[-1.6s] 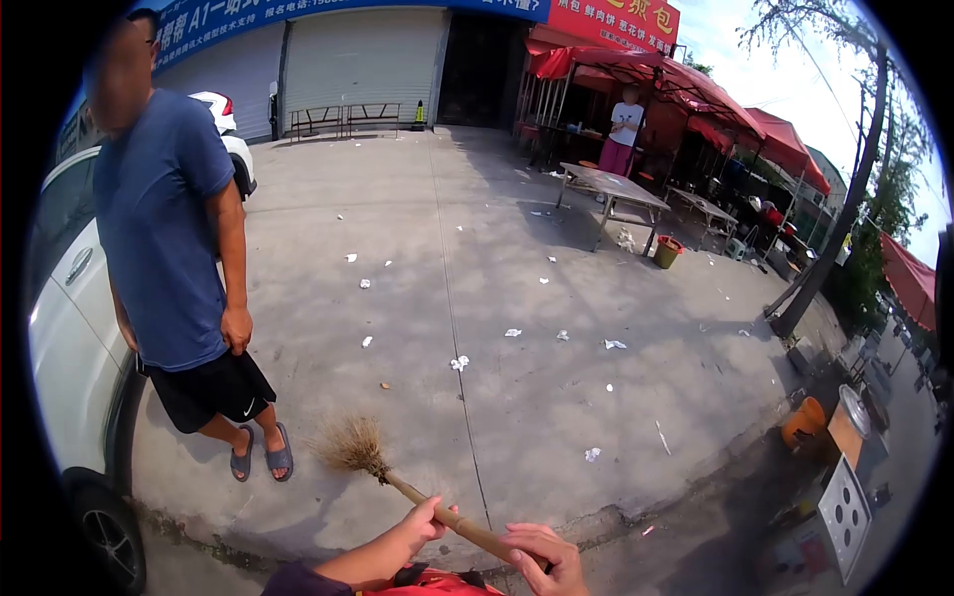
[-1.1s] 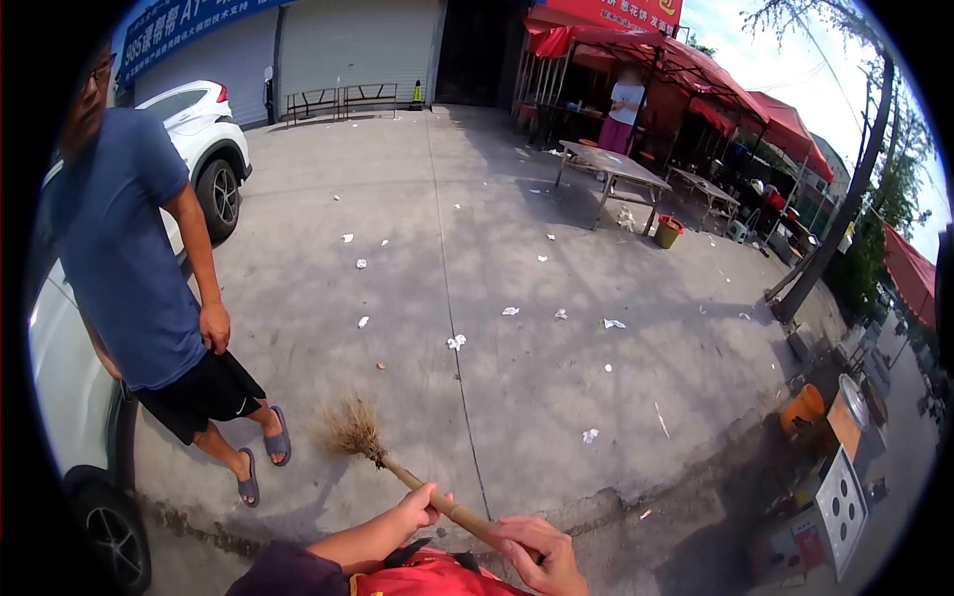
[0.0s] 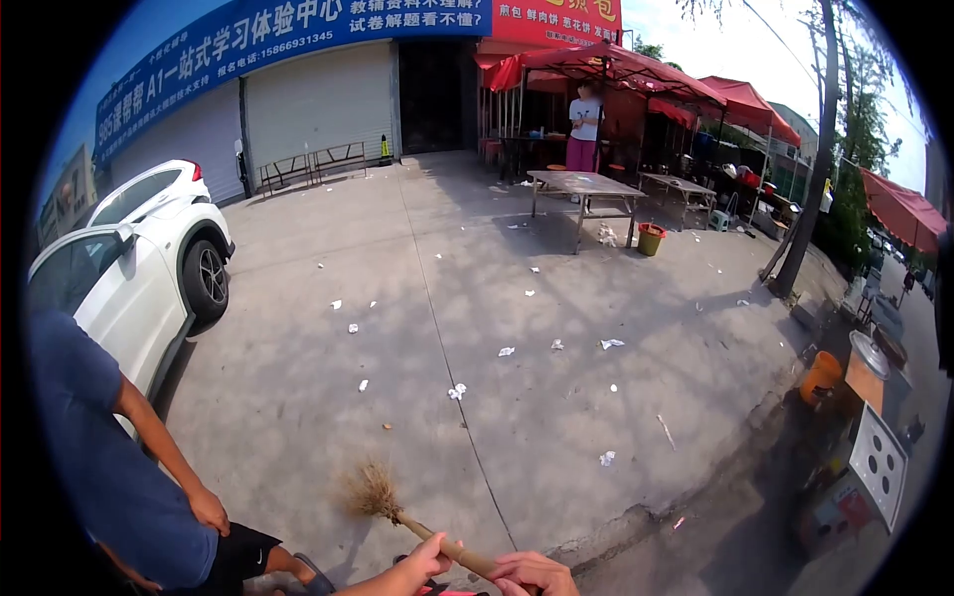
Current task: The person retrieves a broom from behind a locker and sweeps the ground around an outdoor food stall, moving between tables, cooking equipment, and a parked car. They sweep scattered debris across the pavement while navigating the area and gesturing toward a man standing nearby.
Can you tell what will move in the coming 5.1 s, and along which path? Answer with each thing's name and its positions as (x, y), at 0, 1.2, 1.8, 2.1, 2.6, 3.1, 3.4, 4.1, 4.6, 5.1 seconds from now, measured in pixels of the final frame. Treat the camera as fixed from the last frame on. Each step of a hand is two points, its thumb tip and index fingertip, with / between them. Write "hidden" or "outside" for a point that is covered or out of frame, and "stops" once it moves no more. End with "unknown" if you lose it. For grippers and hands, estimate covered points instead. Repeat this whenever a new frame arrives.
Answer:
straw broom with bamboo handle: (420, 530) (421, 528) (420, 528) (418, 529) (413, 530) (412, 529) (375, 543) (301, 489) (371, 351) (437, 353)
left hand: (443, 533)/(450, 540) (442, 532)/(449, 540) (441, 533)/(448, 540) (441, 533)/(447, 540) (439, 534)/(446, 541) (460, 527)/(462, 531) (439, 534)/(442, 536) (344, 495)/(345, 498) (414, 386)/(414, 391) (470, 380)/(471, 382)
right hand: (509, 590)/(498, 589) (509, 586)/(496, 576) (503, 585)/(490, 575) (498, 583)/(495, 578) (495, 584)/(488, 580) (547, 570)/(540, 560) (523, 551)/(521, 549) (365, 456)/(363, 454) (394, 386)/(399, 385) (528, 295)/(527, 300)

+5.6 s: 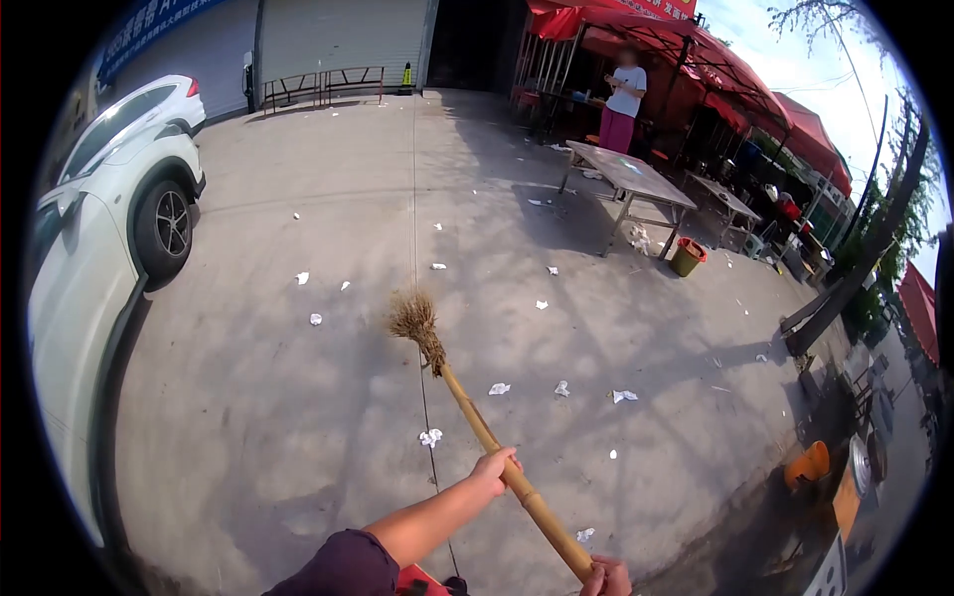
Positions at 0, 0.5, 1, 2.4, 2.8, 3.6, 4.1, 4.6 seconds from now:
straw broom with bamboo handle: (480, 428) (310, 364) (373, 260) (360, 185) (312, 229) (269, 323) (355, 254) (350, 276)
left hand: (510, 452)/(505, 455) (352, 380)/(350, 383) (398, 290)/(395, 294) (369, 207)/(365, 210) (323, 264)/(322, 264) (230, 338)/(246, 339) (336, 291)/(337, 291) (314, 301)/(317, 306)
right hand: (581, 572)/(593, 558) (388, 394)/(400, 384) (379, 350)/(409, 354) (334, 206)/(354, 212) (280, 249)/(298, 248) (167, 250)/(171, 264) (236, 262)/(255, 269) (230, 230)/(242, 246)

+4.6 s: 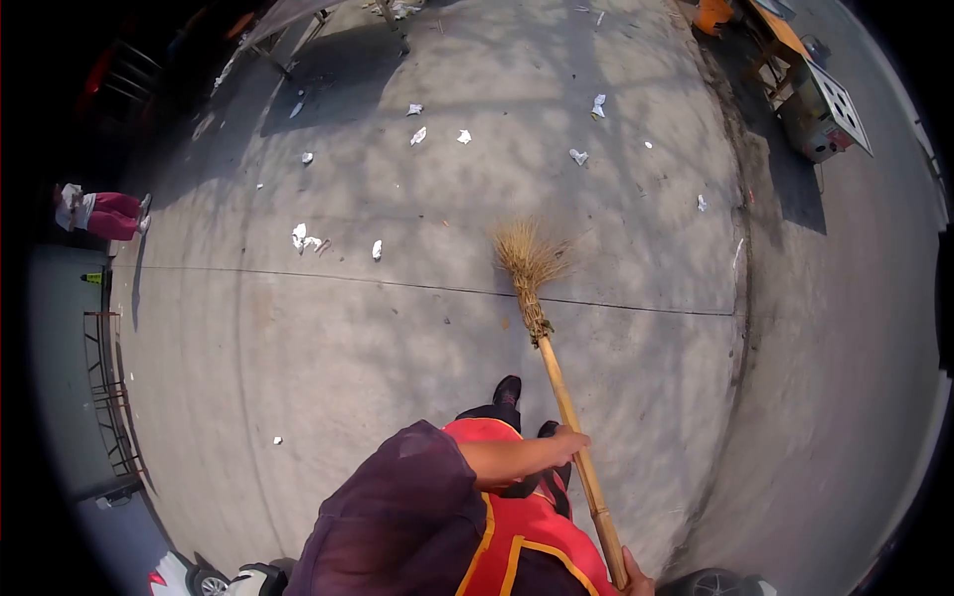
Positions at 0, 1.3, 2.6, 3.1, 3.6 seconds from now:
straw broom with bamboo handle: (562, 395) (727, 243) hidden (371, 39) hidden
left hand: (588, 439)/(580, 433) (737, 292)/(720, 285) unknown
right hand: (616, 579)/(627, 553) (764, 401)/(762, 400) unknown

